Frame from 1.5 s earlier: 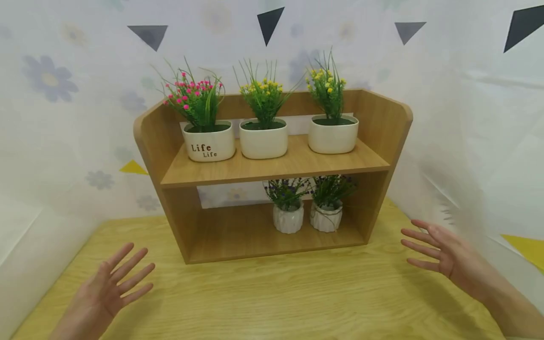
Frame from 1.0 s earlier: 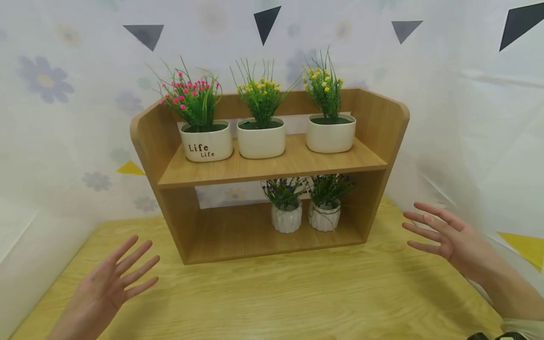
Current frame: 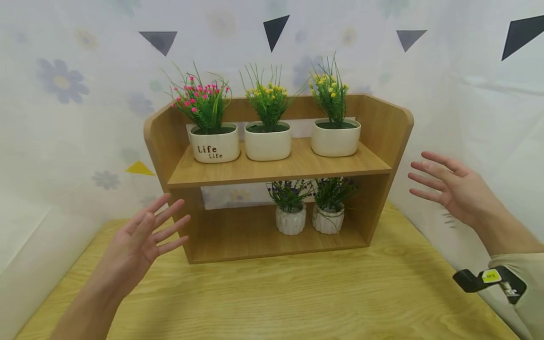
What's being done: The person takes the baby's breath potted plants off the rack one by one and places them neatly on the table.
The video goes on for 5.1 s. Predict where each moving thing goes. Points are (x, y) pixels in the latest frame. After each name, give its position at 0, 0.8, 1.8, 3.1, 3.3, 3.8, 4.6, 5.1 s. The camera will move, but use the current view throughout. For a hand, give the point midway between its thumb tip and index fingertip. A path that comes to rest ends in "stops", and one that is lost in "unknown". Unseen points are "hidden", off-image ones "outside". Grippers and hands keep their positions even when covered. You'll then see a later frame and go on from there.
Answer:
left hand: (166, 204) (187, 149) (189, 134) (203, 127) (203, 128) stops
right hand: (426, 160) (415, 138) (393, 138) stops

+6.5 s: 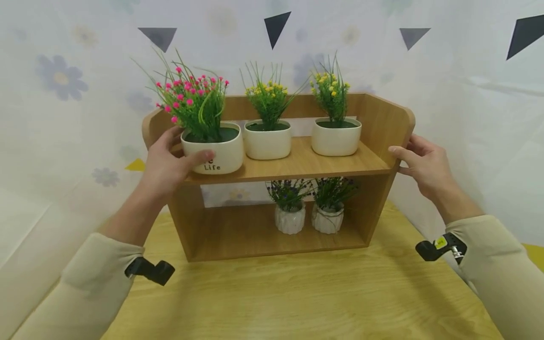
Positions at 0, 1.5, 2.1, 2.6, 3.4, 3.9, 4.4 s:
pink baby's breath in white "Life" pot: (207, 134) (174, 207) (147, 239) (115, 254) (75, 274) hidden hidden
left hand: (202, 135) (177, 215) (148, 247) (115, 261) (71, 280) unknown

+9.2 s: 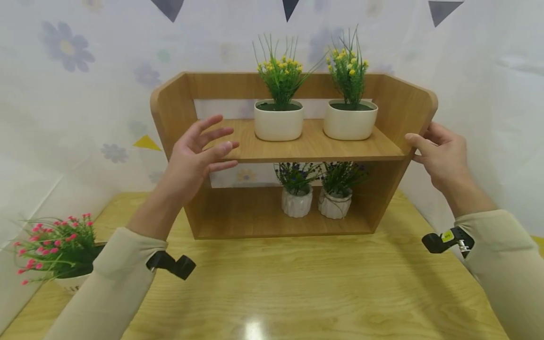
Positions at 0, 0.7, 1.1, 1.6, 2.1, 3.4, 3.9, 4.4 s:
left hand: (229, 129) (246, 106) (255, 105) (261, 104) (267, 104) unknown

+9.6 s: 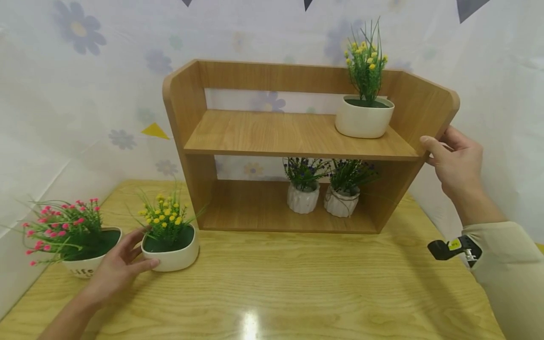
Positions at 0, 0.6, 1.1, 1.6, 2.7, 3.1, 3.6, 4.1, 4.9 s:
left hand: (155, 241) (153, 242) (147, 241) (141, 250) (164, 266) (192, 255) (224, 238) (252, 216) (300, 153)

